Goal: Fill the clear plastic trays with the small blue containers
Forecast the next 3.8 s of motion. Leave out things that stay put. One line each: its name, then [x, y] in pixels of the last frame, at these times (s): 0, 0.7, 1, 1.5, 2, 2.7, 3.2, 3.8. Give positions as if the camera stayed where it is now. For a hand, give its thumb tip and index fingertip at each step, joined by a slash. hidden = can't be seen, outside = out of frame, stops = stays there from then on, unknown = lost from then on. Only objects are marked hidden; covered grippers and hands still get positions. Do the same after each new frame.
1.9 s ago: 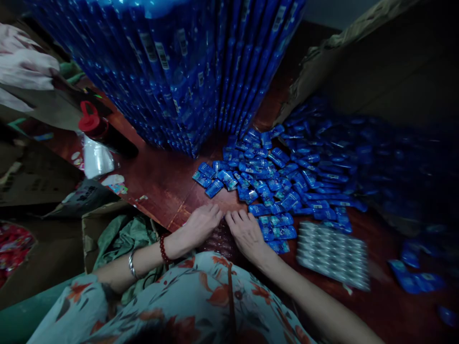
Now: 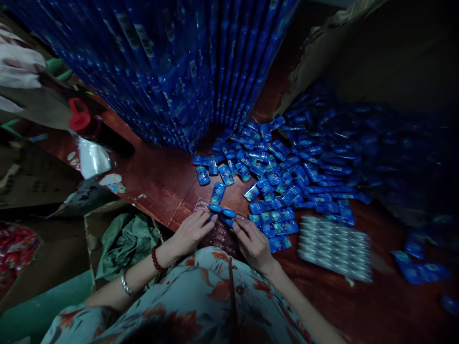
small blue container: [217, 193] [217, 193] [219, 189] [187, 205] [211, 222] [210, 202] stops
small blue container: [252, 193] [252, 193] [249, 195] [252, 219] [226, 222] [223, 206] stops
small blue container: [203, 176] [203, 176] [203, 176] [203, 176] [203, 176] [203, 176] [195, 177] [206, 213]
small blue container: hidden hidden hidden hidden hidden [252, 207] [262, 213] [224, 217]
left hand: [208, 227]/[220, 218] [207, 201]/[214, 194] [220, 190]/[221, 178] [192, 207]/[191, 201] [204, 227]/[213, 222] [199, 196]/[202, 185] [197, 179]/[194, 178] [202, 218]/[208, 210]
right hand: [237, 232]/[228, 225] [240, 219]/[230, 210] [260, 189]/[249, 182] [261, 223]/[255, 212] [237, 229]/[227, 221] [253, 210]/[254, 198] [263, 214]/[266, 206] [236, 221]/[228, 213]

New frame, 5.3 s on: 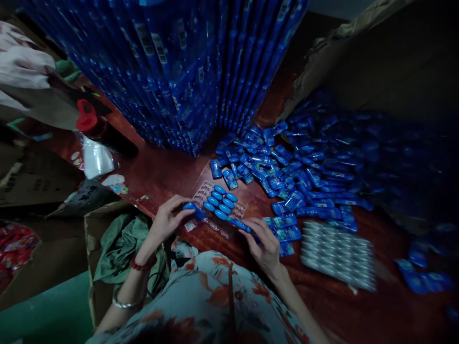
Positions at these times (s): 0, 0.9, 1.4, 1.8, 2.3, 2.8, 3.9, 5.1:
small blue container: [192, 208] [205, 216] [209, 211] [211, 210] [208, 212] stops
small blue container: [240, 226] [220, 220] [221, 215] stops
small blue container: hidden hidden hidden [256, 228] [265, 229] [212, 232] [207, 220] [207, 220]
small blue container: hidden hidden hidden hidden [283, 230] [238, 231] [222, 224] [222, 224]
small blue container: hidden hidden hidden hidden hidden hidden [214, 169] [187, 183]
left hand: [194, 207]/[194, 201] [199, 225]/[208, 218] [208, 218]/[215, 215] [208, 222]/[218, 212] [255, 239]/[260, 236] [211, 234]/[218, 228] [205, 181]/[209, 175] [187, 185]/[190, 179]
right hand: [246, 231]/[243, 223] [228, 230]/[220, 222] [225, 223]/[215, 216] [239, 229]/[231, 216] [268, 232]/[273, 228] [244, 236]/[239, 225] [249, 198]/[242, 193] [255, 191]/[252, 182]

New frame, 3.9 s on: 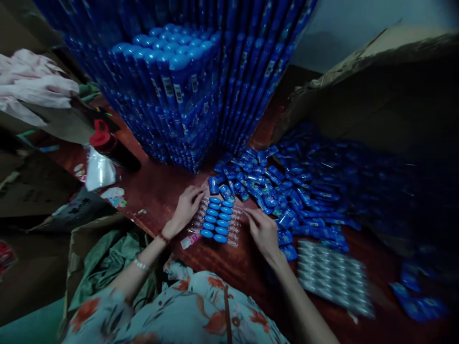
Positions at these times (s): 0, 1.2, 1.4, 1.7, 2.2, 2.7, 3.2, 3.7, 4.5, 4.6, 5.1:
small blue container: [213, 185] [187, 198] [187, 195] [188, 199] [194, 200] [201, 202] [208, 202] [216, 203] stops
small blue container: hidden [244, 206] [239, 206] [236, 209] [236, 209] [241, 212] [247, 214] [252, 217] stops
small blue container: hidden [218, 180] [218, 180] [218, 180] [218, 180] [218, 180] [218, 180] [221, 176] [195, 208] [197, 207] [203, 206]
small blue container: hidden hidden hidden hidden hidden hidden hidden [242, 192] [239, 219] stops
left hand: [204, 197]/[207, 191] [186, 200]/[189, 195] [188, 197]/[188, 195] [185, 191]/[185, 192] [190, 207]/[194, 196] [188, 203]/[196, 201] [201, 200]/[202, 201] [224, 183]/[226, 170] [190, 211]/[193, 208] [192, 211]/[199, 210] [202, 212]/[207, 212]
right hand: [245, 215]/[238, 210] [250, 208]/[248, 200] [243, 209]/[239, 201] [246, 211]/[233, 200] [245, 210]/[232, 199] [246, 211]/[232, 201] [240, 211]/[233, 203] [244, 199]/[244, 187] [243, 224]/[239, 215] [242, 223]/[236, 218] [238, 224]/[233, 219]

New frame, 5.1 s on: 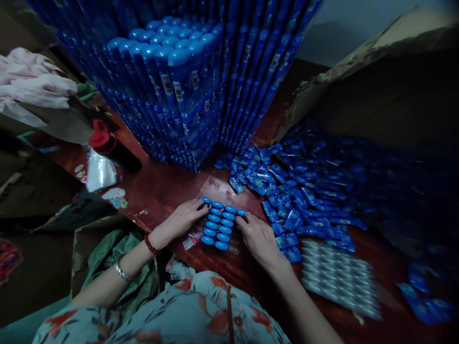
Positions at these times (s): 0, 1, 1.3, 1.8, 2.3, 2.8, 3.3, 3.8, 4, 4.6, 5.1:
small blue container: [206, 207] [215, 209] stops
small blue container: [240, 220] [256, 223] stops
small blue container: hidden [224, 182] [194, 196] [209, 217] [210, 218] [212, 215] stops
small blue container: hidden [289, 216] [259, 237] [250, 232] [254, 229] stops
small blue container: hidden hidden hidden hidden hidden hidden [227, 168] [199, 221] [204, 225] [209, 222] [210, 222]
small blue container: hidden hidden hidden hidden hidden [265, 213] [278, 241] [251, 239] [251, 240] [253, 235] [253, 235]
left hand: [204, 213]/[209, 213] [223, 183]/[219, 181] [192, 197]/[188, 193] [201, 219]/[210, 214] [205, 223]/[217, 218] [210, 199]/[218, 187] [223, 172]/[230, 165] [191, 227]/[195, 221] [195, 228]/[205, 221] [204, 230]/[217, 224] [223, 166]/[226, 156]
right hand: [241, 225]/[236, 220] [283, 215]/[283, 209] [264, 244]/[262, 238] [255, 234]/[245, 233] [269, 230]/[262, 220] [269, 221]/[272, 211] [282, 249]/[279, 237] [261, 249]/[250, 237] [259, 245]/[246, 237] [261, 226]/[256, 218] [264, 208]/[267, 207]

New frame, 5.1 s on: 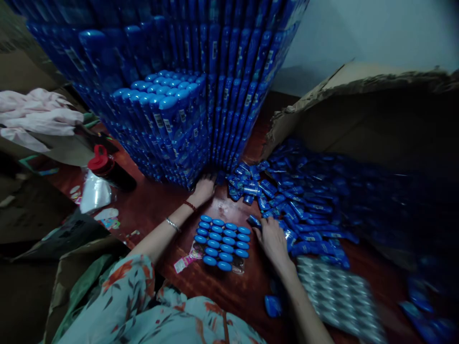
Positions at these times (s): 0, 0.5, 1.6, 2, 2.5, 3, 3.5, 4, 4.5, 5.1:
small blue container: [213, 178] [190, 212] [198, 247] stops
small blue container: [255, 223] [263, 272] [243, 263] [244, 261] [245, 257] stops
small blue container: hidden [221, 180] [221, 180] [221, 180] [221, 180] [221, 180] [221, 178] [187, 206] [174, 260] [195, 256]
small blue container: hidden hidden hidden hidden hidden [269, 235] [268, 240] [253, 270] [241, 267] [241, 266]
left hand: [215, 183]/[218, 174] [189, 215]/[191, 205] [189, 254]/[200, 246] [193, 255]/[203, 247] [198, 253]/[203, 252] [194, 247]/[202, 241] [223, 183]/[224, 171] [192, 206]/[191, 196] [177, 251]/[179, 238] [190, 261]/[199, 252]
right hand: [255, 224]/[258, 223] [268, 276]/[268, 269] [255, 271]/[238, 260] [256, 272]/[238, 257] [255, 268]/[238, 253] [259, 255]/[255, 240] [263, 236]/[265, 225] [264, 280]/[257, 265] [251, 277]/[233, 264] [252, 274]/[234, 262]

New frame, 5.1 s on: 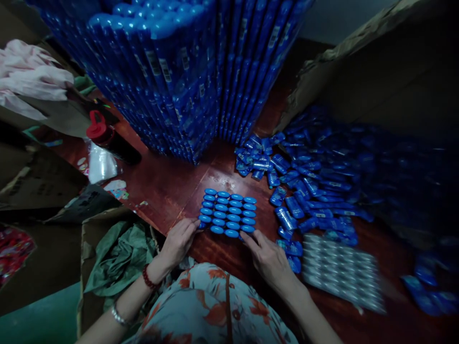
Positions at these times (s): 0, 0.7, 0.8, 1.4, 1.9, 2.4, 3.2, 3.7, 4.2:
clear plastic tray: [227, 216] [227, 216] [227, 216] [238, 206] [240, 204] [237, 206] [236, 205] [210, 145] [155, 18]
small blue container: [224, 194] [224, 194] [224, 194] [233, 186] hidden hidden hidden hidden hidden
small blue container: [237, 197] [237, 197] [237, 197] [250, 190] hidden hidden hidden hidden hidden
small blue container: [222, 201] [222, 201] [222, 201] [233, 193] hidden hidden hidden hidden hidden
small blue container: [235, 204] [235, 204] [235, 204] [250, 196] hidden hidden hidden hidden hidden
small blue container: [221, 207] [221, 207] [221, 207] [232, 199] hidden hidden hidden hidden hidden
small blue container: [235, 210] [235, 210] [235, 210] [248, 203] hidden hidden hidden hidden hidden
small blue container: [219, 215] [219, 215] [219, 215] [230, 206] hidden hidden hidden hidden hidden
small blue container: [234, 218] [234, 218] [234, 218] [246, 209] hidden hidden hidden hidden hidden
small blue container: [218, 222] [218, 222] [218, 222] [229, 212] hidden hidden hidden hidden hidden
small blue container: [232, 226] [232, 226] [232, 226] [246, 217] hidden hidden hidden hidden hidden
small blue container: [217, 229] [217, 229] [217, 229] [227, 219] hidden hidden hidden hidden hidden
small blue container: [232, 233] [232, 233] [232, 233] [245, 224] hidden hidden hidden hidden hidden
small blue container: [211, 192] [211, 192] [211, 192] [218, 183] hidden hidden hidden hidden hidden
small blue container: [250, 201] [250, 201] [250, 201] [267, 194] hidden hidden hidden hidden hidden
small blue container: [209, 198] [209, 198] [209, 198] [218, 189] hidden hidden hidden hidden hidden
small blue container: [249, 207] [249, 207] [249, 207] [267, 200] hidden hidden hidden hidden hidden
small blue container: [208, 204] [208, 204] [208, 204] [216, 195] hidden hidden hidden hidden hidden
small blue container: [249, 214] [249, 214] [249, 214] [267, 207] hidden hidden hidden hidden hidden
small blue container: [207, 211] [207, 211] [207, 211] [215, 201] hidden hidden hidden hidden hidden
small blue container: [248, 221] [248, 221] [248, 221] [266, 214] hidden hidden hidden hidden hidden
small blue container: [205, 219] [205, 219] [205, 219] [215, 209] hidden hidden hidden hidden hidden
small blue container: [247, 228] [247, 228] [247, 228] [264, 220] hidden hidden hidden hidden hidden
small blue container: [201, 226] [206, 224] [206, 223] [218, 218] hidden hidden hidden hidden hidden
small blue container: [246, 236] [250, 231] [250, 231] [259, 226] hidden hidden hidden hidden hidden
left hand: [196, 230]/[205, 222] [200, 230]/[212, 227] [200, 228]/[212, 223] [205, 220]/[219, 213] [249, 207]/[247, 185] [245, 205]/[245, 185] [232, 192]/[227, 174] unknown
right hand: [257, 244]/[239, 232] [275, 185]/[278, 186] [271, 183]/[274, 183] [276, 187]/[273, 184] [338, 253]/[334, 246] unknown

